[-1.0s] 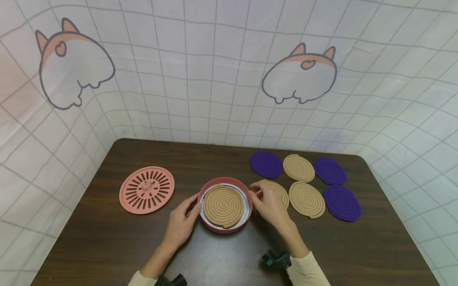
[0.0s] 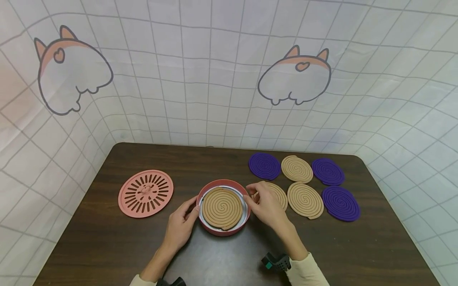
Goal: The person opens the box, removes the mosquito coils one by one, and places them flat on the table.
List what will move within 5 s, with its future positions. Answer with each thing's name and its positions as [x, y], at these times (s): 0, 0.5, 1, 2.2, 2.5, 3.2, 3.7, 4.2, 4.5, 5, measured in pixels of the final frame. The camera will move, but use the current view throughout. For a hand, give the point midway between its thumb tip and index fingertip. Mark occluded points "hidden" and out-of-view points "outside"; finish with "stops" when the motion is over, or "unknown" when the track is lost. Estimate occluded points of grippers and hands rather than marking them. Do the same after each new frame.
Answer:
right hand: [244, 192] [242, 193] [240, 196] [234, 199] [232, 198] [229, 197] [227, 198] stops

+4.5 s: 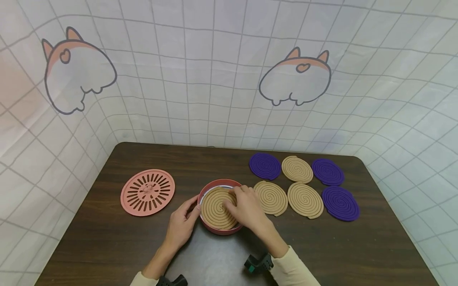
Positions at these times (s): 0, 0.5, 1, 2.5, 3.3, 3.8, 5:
tan spiral mosquito coil: [220, 209] [219, 208] [220, 207] [225, 205] [234, 204] [237, 206] [240, 208]
right hand: [226, 195] [226, 195] [227, 197] [236, 197] [245, 197] [249, 198] [251, 200]

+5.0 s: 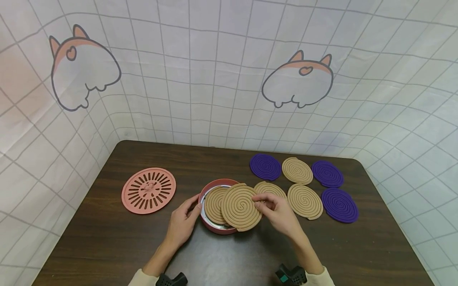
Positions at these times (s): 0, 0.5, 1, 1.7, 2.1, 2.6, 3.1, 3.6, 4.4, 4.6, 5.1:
tan spiral mosquito coil: [241, 207] [241, 208] [245, 211] [259, 222] [272, 228] [280, 236] stops
right hand: [252, 200] [252, 201] [255, 204] [271, 213] [283, 218] [289, 227] [288, 230] [288, 230] [291, 219] [289, 215] [280, 208]

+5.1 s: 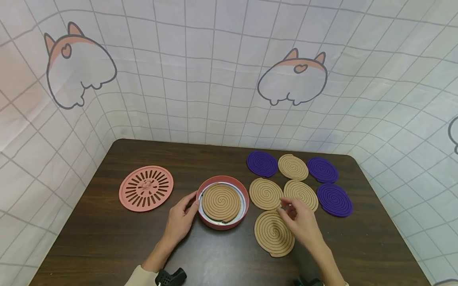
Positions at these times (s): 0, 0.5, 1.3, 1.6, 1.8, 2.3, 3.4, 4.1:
right hand: [277, 203] [267, 198] [254, 194] [251, 193] [249, 193] [247, 193] [243, 192] [231, 191]

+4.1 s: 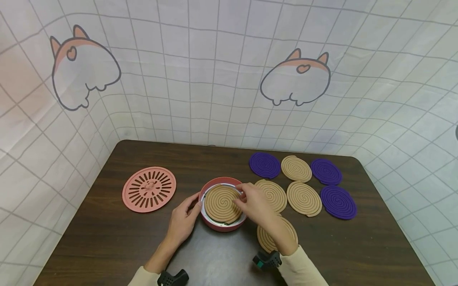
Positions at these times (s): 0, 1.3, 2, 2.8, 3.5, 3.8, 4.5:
right hand: [234, 193] [224, 191] [222, 189] [219, 188] [217, 187] stops

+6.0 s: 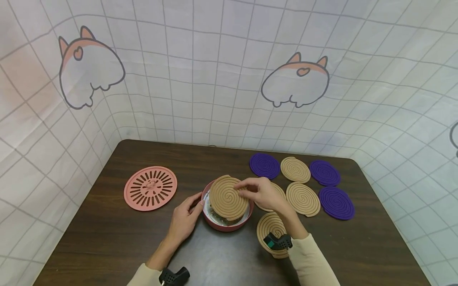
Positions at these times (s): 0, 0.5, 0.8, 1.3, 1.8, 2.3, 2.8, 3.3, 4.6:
tan spiral mosquito coil: [229, 198] [242, 192] [253, 191] [272, 195] [294, 202] [309, 215] [317, 224] [318, 231] [315, 236]
right hand: [236, 190] [251, 187] [262, 187] [282, 192] [301, 200] [318, 212] [326, 221] [326, 228] [325, 228]

